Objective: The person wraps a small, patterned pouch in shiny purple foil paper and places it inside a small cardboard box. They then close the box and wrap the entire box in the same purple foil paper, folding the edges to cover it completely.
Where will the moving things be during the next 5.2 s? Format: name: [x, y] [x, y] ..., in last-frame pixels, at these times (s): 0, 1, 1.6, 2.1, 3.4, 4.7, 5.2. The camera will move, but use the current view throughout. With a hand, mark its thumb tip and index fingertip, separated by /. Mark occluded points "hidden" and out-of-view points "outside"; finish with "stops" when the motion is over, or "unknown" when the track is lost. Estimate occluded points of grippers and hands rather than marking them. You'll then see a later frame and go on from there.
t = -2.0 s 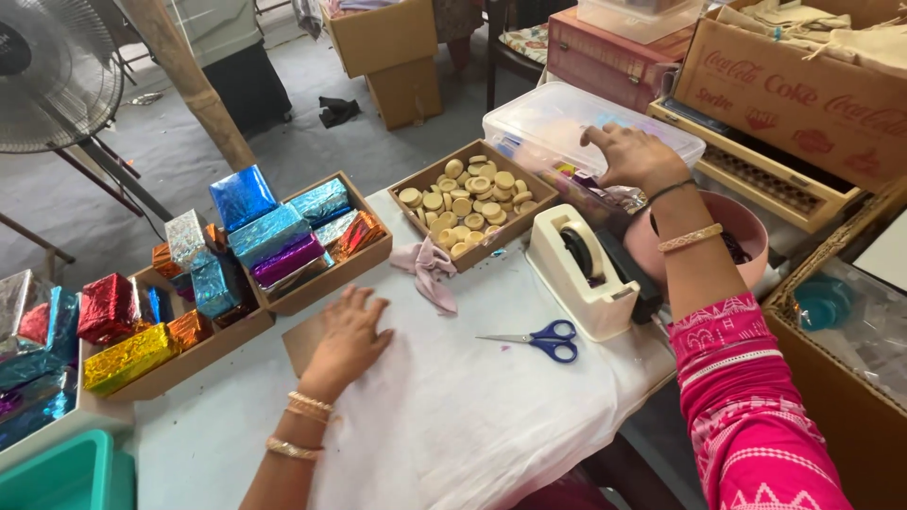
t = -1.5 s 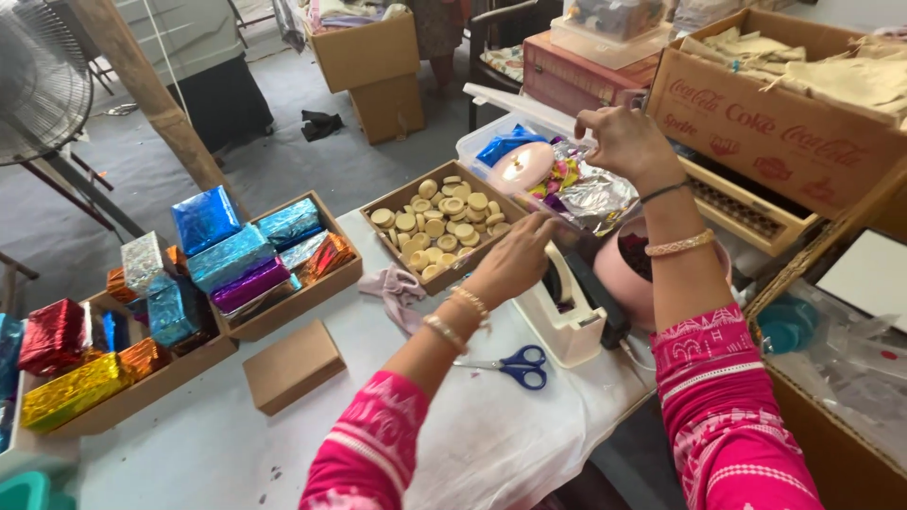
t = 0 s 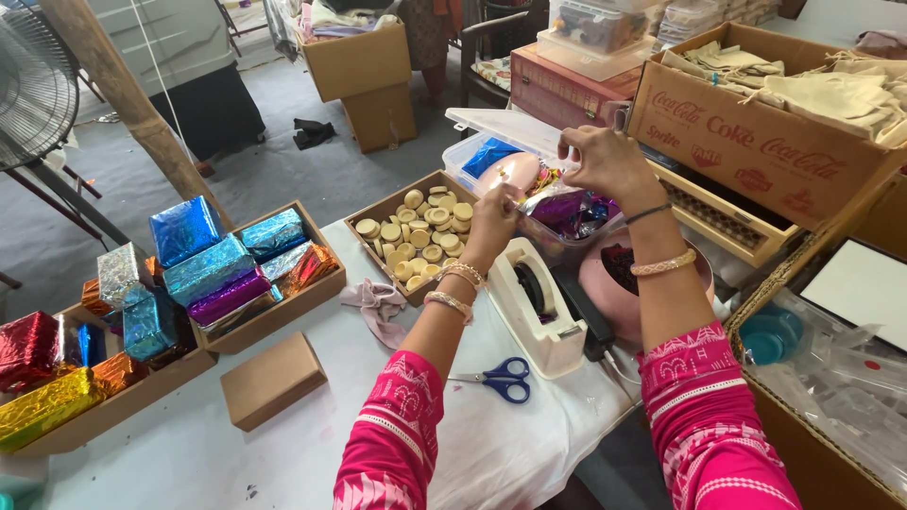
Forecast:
purple and silver foil sheet: [560, 203] [539, 197] [527, 201] [536, 218] [558, 251] [424, 351] [382, 458]
clear plastic container lid: [531, 136] [542, 147] [546, 159] [551, 158] [553, 166] [550, 163] [534, 188]
left hand: [514, 205]/[513, 191] [513, 200]/[513, 204] [502, 194]/[501, 197] [540, 259]/[548, 248] [537, 310]/[540, 296] [267, 330]/[278, 328] [283, 391]/[294, 387]
right hand: [565, 174]/[567, 156] [559, 204]/[557, 182] [546, 211]/[558, 192] [567, 190]/[571, 189] [560, 187]/[554, 194] [564, 198]/[566, 189] [539, 204]/[557, 208]

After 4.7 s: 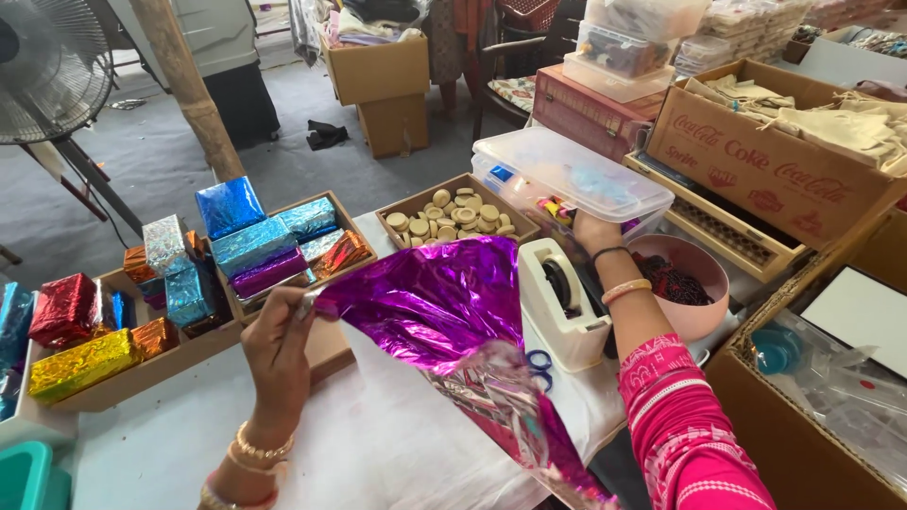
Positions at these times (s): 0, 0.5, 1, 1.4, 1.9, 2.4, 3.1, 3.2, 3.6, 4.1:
purple and silver foil sheet: [461, 333] [411, 436] [382, 473] [346, 471] [355, 444] [339, 450] [349, 463] [351, 443] [361, 451] [349, 425]
clear plastic container lid: [571, 173] [558, 196] stops
left hand: [311, 302]/[321, 302] [313, 367]/[322, 364] [293, 354]/[299, 359] [256, 344]/[259, 344] [275, 347]/[264, 342] [289, 387]/[300, 360] [275, 396]/[292, 335] [260, 363]/[272, 320] [304, 359]/[347, 339] [276, 358]/[249, 333]
right hand: [580, 208]/[582, 200] [561, 211]/[576, 216] [483, 224]/[496, 221] [281, 372]/[258, 299] [342, 331]/[321, 322] [354, 322]/[335, 311] [346, 327]/[333, 325] [338, 314]/[325, 310] [362, 290]/[303, 298] [346, 289]/[327, 291]

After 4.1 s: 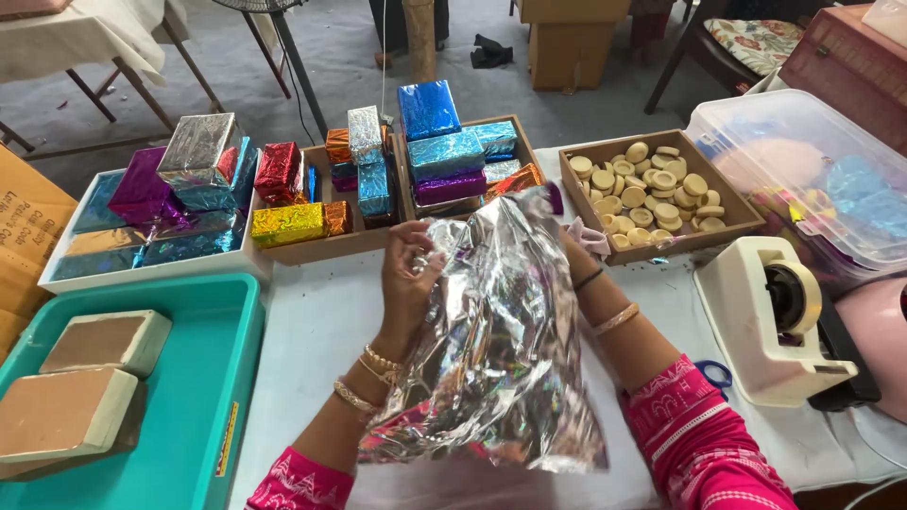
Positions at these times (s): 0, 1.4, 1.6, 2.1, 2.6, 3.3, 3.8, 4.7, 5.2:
purple and silver foil sheet: [493, 340] [480, 347] [481, 339] [472, 323] [505, 364] [485, 344] [495, 323] [491, 323] [501, 319]
left hand: [445, 256]/[430, 226] [438, 273]/[465, 258] [424, 262]/[439, 252] [422, 261]/[426, 252] [498, 338]/[490, 325] [501, 327]/[507, 297] [526, 352]/[528, 313] [533, 352]/[543, 311] [532, 353]/[541, 316]
right hand: [521, 211]/[496, 207] [517, 215]/[505, 207] [540, 216]/[529, 215] [528, 228]/[527, 224] [534, 207]/[523, 214] [514, 229]/[504, 217] [516, 202]/[518, 191] [498, 239]/[467, 219] [493, 255]/[491, 240]

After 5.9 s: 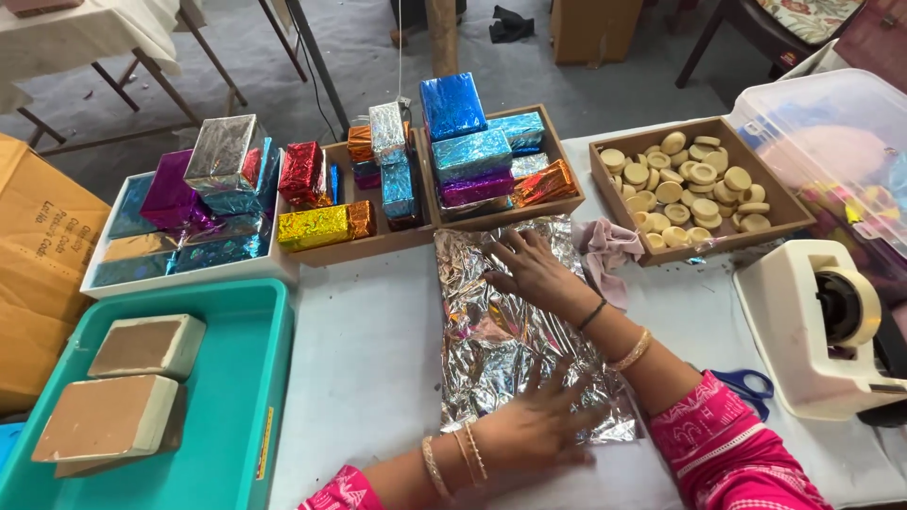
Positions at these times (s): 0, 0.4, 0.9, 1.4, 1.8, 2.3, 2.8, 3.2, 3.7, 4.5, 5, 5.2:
small brown cardboard box: [490, 277] [490, 277] [490, 277] [490, 277] [490, 277] [490, 277] [490, 277] [490, 277] [490, 277] [510, 276] [542, 213] [520, 211]
purple and silver foil sheet: [524, 333] [522, 335] [514, 347] [503, 335] [493, 344] [506, 349] [511, 332] [513, 368] [503, 338] [482, 341] [503, 345] [509, 358]
left hand: [591, 451]/[612, 400] [450, 266]/[425, 249] [448, 274]/[443, 269] [438, 271]/[432, 266] [432, 264]/[421, 255] [470, 309]/[463, 308] [479, 309]/[476, 270] [487, 305]/[481, 270] [490, 311]/[481, 280] [501, 320]/[492, 273] [501, 326]/[491, 273] [501, 328]/[494, 283]
right hand: [485, 279]/[486, 249] [487, 278]/[487, 250] [469, 340]/[448, 317] [460, 393]/[424, 369] [473, 391]/[437, 345] [481, 394]/[459, 369] [472, 393]/[465, 380] [487, 341]/[497, 335] [528, 239]/[528, 236] [511, 275]/[511, 257] [571, 202]/[577, 187] [574, 207]/[569, 187]

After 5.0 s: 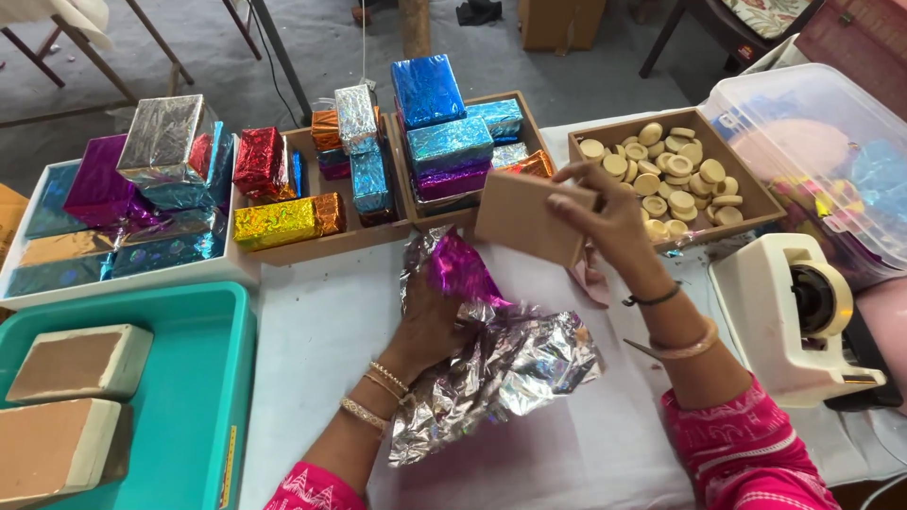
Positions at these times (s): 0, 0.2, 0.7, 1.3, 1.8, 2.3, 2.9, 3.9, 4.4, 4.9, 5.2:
small brown cardboard box: [533, 218] [518, 220] [431, 316] [474, 264] [471, 301] [477, 312] [479, 308] [475, 305] [464, 310] [464, 314] [467, 320]
purple and silver foil sheet: [482, 347] [487, 359] [474, 369] [483, 304] [481, 319] [466, 324] [468, 316] stops
left hand: [479, 328]/[469, 273] [479, 329]/[472, 283] [472, 324]/[464, 286] [416, 265]/[420, 248] [421, 266]/[428, 260] [468, 363]/[476, 280] [471, 355]/[481, 275] [409, 256]/[413, 249] [411, 253]/[414, 247] [419, 298]/[425, 292] [421, 319]/[436, 311]
right hand: [553, 202]/[558, 186] [559, 209]/[552, 187] [462, 294]/[451, 279] [498, 262]/[491, 227] [517, 340]/[467, 288] [515, 266]/[532, 242] [526, 246]/[521, 215] [506, 269]/[494, 232] [502, 326]/[471, 290] [501, 326]/[500, 312] [488, 326]/[472, 279]

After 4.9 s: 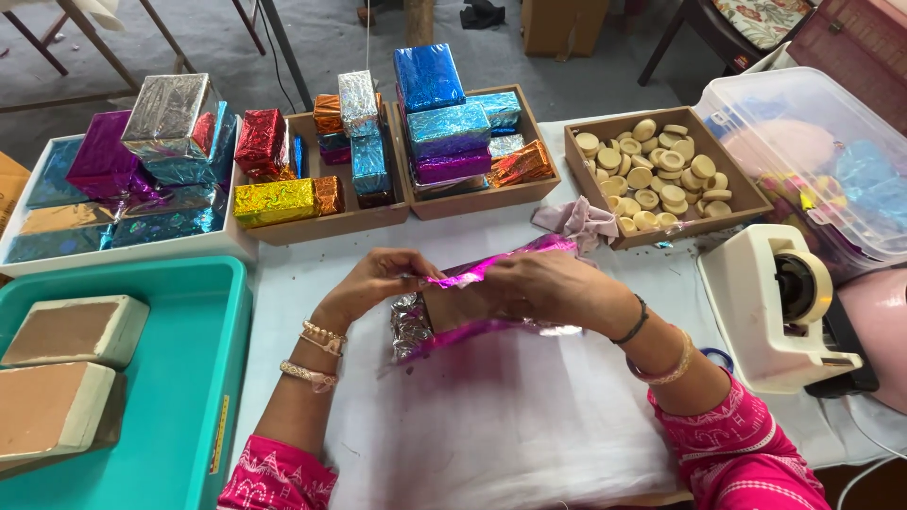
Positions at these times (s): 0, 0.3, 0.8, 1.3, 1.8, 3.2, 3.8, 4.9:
small brown cardboard box: [468, 303] [471, 308] [474, 310] [473, 314] [473, 313] [478, 294] [481, 293] [493, 307]
purple and silver foil sheet: [475, 297] [475, 301] [480, 324] [482, 323] [482, 327] [491, 323] [491, 318] [499, 313]
left hand: [424, 285]/[431, 279] [425, 305]/[441, 298] [405, 287]/[412, 273] [395, 292]/[402, 276] [390, 292]/[399, 282] [467, 269]/[464, 262] [461, 268]/[470, 256] [469, 320]/[475, 315]
right hand: [504, 315]/[503, 301] [492, 313]/[478, 266] [492, 298]/[490, 288] [493, 299]/[484, 286] [489, 302]/[486, 291] [499, 317]/[485, 258] [501, 329]/[486, 260] [562, 274]/[558, 264]

